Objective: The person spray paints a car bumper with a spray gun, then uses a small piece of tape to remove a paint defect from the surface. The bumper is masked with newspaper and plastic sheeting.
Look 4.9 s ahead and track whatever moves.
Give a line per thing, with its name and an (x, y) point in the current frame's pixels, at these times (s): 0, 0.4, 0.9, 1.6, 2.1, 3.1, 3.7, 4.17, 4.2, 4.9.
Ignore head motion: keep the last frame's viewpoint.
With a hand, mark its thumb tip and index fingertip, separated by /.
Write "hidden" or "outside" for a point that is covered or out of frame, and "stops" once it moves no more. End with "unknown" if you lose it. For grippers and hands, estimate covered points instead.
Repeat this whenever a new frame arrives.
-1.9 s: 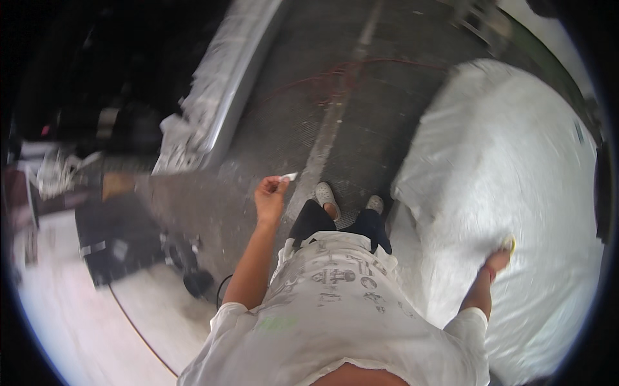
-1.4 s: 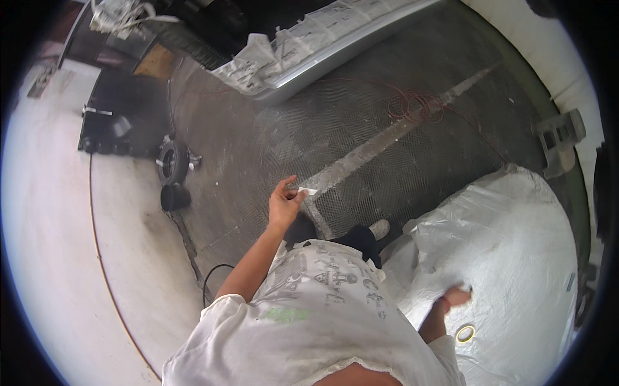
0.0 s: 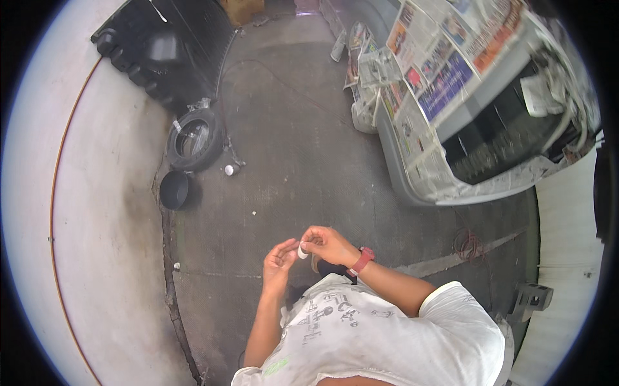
small piece of white masking tape: (303, 251) (274, 149) (270, 61) (268, 10) outside outside outside outside stops
left hand: (295, 253)/(293, 241) (272, 151)/(271, 147) (267, 63)/(268, 61) (265, 10)/(267, 11) outside outside outside outside outside outside
right hand: (304, 245)/(305, 245) (275, 140)/(276, 143) (271, 54)/(270, 57) (270, 8)/(270, 9) outside outside outside (283, 8)/(287, 12) stops

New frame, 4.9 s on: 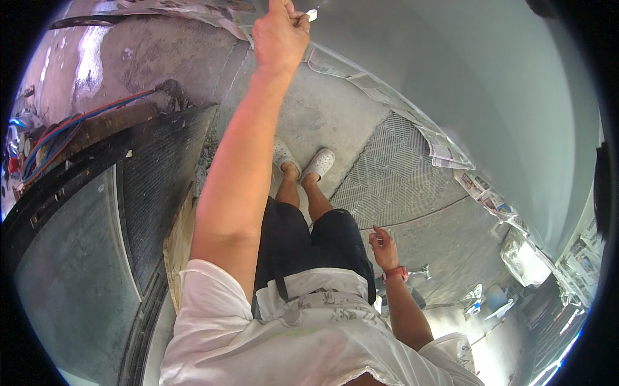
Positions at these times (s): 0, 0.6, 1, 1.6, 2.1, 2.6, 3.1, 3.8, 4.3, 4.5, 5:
small piece of white masking tape: (311, 14) (311, 12) (313, 12) (309, 15) (323, 144) (296, 117) (310, 71) (317, 56) (332, 24) (335, 11) (337, 4)
left hand: (306, 20)/(295, 1) (303, 7)/outside (305, 5)/outside (302, 15)/outside (317, 146)/(311, 142) (292, 116)/(291, 118) (300, 67)/(303, 63) (311, 62)/(312, 54) (303, 24)/outside (312, 16)/outside (324, 15)/outside
right hand: (371, 236)/(375, 227) (373, 237)/(376, 228) (372, 239)/(376, 230) (375, 237)/(378, 228) (337, 186)/(346, 170) (301, 127)/(304, 115) (314, 72)/(317, 69) (313, 63)/(322, 52) (334, 30)/(341, 29) (335, 15)/(342, 17) (338, 8)/(345, 10)

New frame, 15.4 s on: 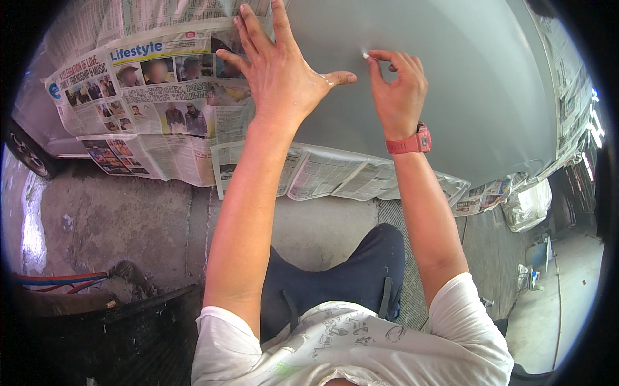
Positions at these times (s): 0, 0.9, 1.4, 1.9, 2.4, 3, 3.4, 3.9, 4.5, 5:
small piece of white masking tape: (366, 55) (366, 55) (369, 58) (366, 58) (368, 58) (380, 125) (352, 179) (351, 209) (347, 184) (348, 178)
right hand: (373, 60)/(374, 54) (374, 60)/(373, 55) (379, 62)/(377, 57) (374, 62)/(372, 56) (378, 64)/(375, 60) (385, 133)/(383, 124) (361, 182)/(360, 169) (347, 217)/(339, 196) (346, 209)/(357, 175) (348, 187)/(352, 177)

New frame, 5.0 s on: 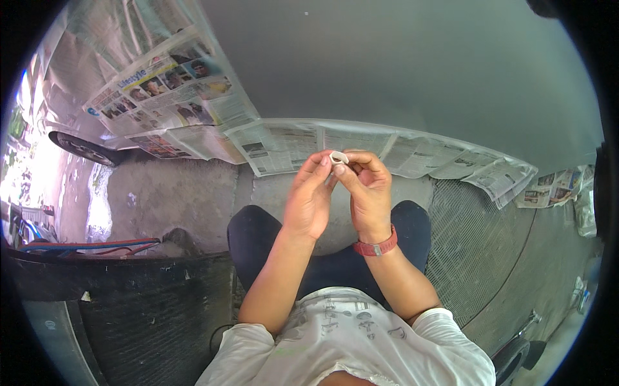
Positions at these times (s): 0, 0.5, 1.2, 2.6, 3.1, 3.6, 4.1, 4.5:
small piece of white masking tape: (339, 158) (343, 44) (327, 12) stops
left hand: (322, 160)/(332, 153) (317, 102)/(232, 75) (327, 53)/(189, 27) (320, 47)/(210, 27) (321, 49)/(213, 29) (298, 37)/(242, 22) (328, 47)/(314, 32) (332, 47)/(309, 17)
right hand: (337, 169)/(343, 156) (352, 57)/(358, 49) (337, 19)/(338, 12) (340, 16)/(341, 13) (344, 17)/(341, 11) (342, 16)/(339, 11) (345, 15)/(341, 8) (345, 11)/(341, 5)

